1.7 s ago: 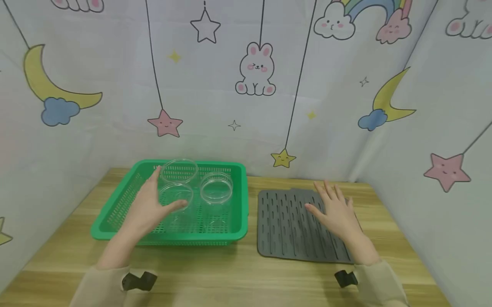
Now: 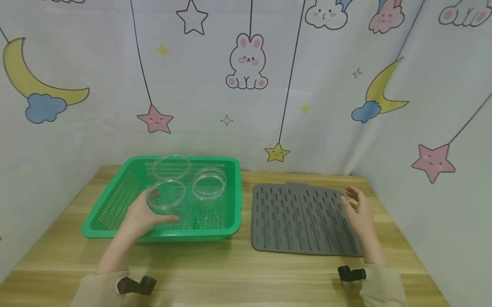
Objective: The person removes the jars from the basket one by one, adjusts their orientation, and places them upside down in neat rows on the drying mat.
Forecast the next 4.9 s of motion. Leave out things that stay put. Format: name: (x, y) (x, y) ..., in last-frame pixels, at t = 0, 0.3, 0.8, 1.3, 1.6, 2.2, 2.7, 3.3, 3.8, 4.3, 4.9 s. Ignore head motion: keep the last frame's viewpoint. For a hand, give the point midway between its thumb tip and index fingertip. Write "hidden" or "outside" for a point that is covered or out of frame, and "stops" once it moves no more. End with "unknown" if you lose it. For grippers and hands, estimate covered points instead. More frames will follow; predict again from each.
wide clear plastic jar: (171, 208) (169, 207) (164, 206) (159, 201) (157, 196) (155, 187) (160, 171) (189, 153) (204, 151) (221, 150) (237, 161)
left hand: (166, 201) (165, 199) (159, 195) (154, 189) (153, 185) (150, 177) (158, 164) (187, 149) (218, 149) (234, 149) (250, 156)
right hand: (338, 191) (350, 198) (351, 209) (349, 214) (349, 215) (348, 213) (343, 213) (340, 213) (339, 203) (334, 176) (293, 153)

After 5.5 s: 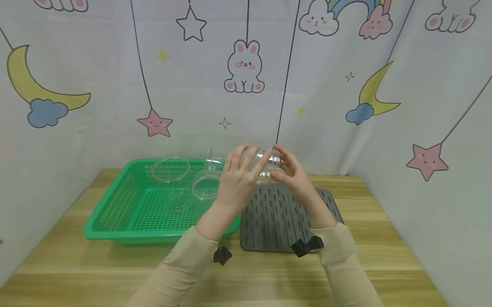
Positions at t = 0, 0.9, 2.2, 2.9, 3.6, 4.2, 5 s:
wide clear plastic jar: (244, 165) (255, 157) (250, 158) (261, 161) (271, 164) (275, 162) (295, 162)
left hand: (255, 162) (244, 153) (220, 156) (230, 156) (246, 156) (258, 156) (284, 155)
right hand: (267, 157) (278, 156) (277, 155) (284, 159) (319, 172) (334, 194) (337, 212)

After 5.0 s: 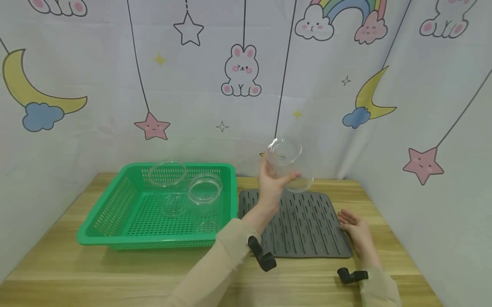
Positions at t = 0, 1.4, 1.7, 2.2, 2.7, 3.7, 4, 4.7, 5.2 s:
wide clear plastic jar: (291, 165) (318, 194) stops
left hand: (280, 159) (311, 184) (310, 183) (314, 183) (313, 182) (307, 183) (279, 181) (186, 169) (194, 190)

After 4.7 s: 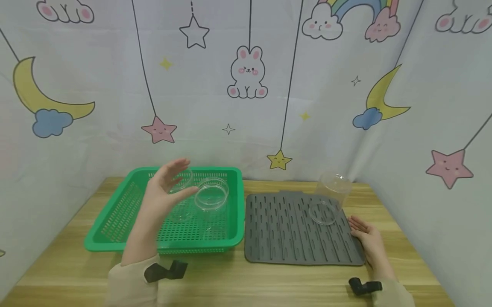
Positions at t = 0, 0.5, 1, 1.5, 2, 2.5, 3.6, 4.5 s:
tall narrow clear plastic jar: (213, 216) (213, 216) (213, 216) (211, 213) (204, 206) (202, 199) (220, 197) (220, 202)
left hand: (191, 173) (199, 194) (209, 199) (212, 202) (203, 192) (203, 186) (235, 192) (243, 198)
right hand: (345, 221) (345, 221) (345, 221) (345, 221) (346, 219) (358, 204) (300, 183) (251, 197)

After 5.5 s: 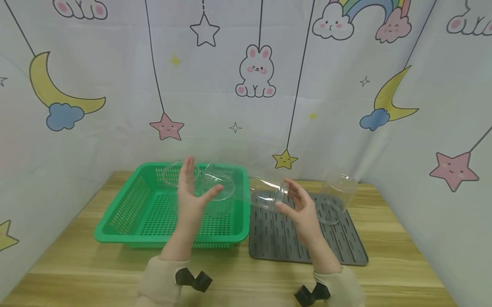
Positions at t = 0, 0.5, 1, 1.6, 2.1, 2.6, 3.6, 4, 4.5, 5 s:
tall narrow clear plastic jar: (245, 187) (240, 187) (237, 187) (249, 183) (261, 176) (279, 176) (291, 186) (292, 189) stops
left hand: (203, 169) (206, 172) (205, 173) (222, 164) (240, 159) (269, 160) (288, 171) (289, 173) (292, 174) (294, 172)
right hand: (276, 191) (272, 192) (267, 194) (279, 193) (329, 187) (363, 194) (351, 217) stops

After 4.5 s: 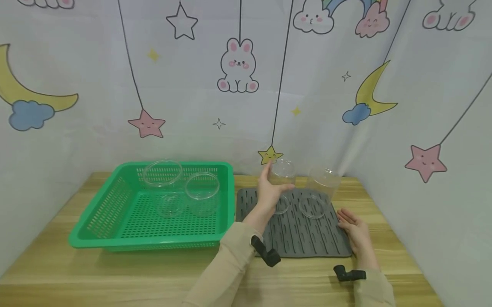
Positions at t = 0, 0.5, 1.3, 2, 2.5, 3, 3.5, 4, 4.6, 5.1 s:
left hand: (278, 171) (280, 169) (280, 168) (272, 165) (244, 152) (193, 148) (160, 156) (149, 168) (150, 181) (158, 180)

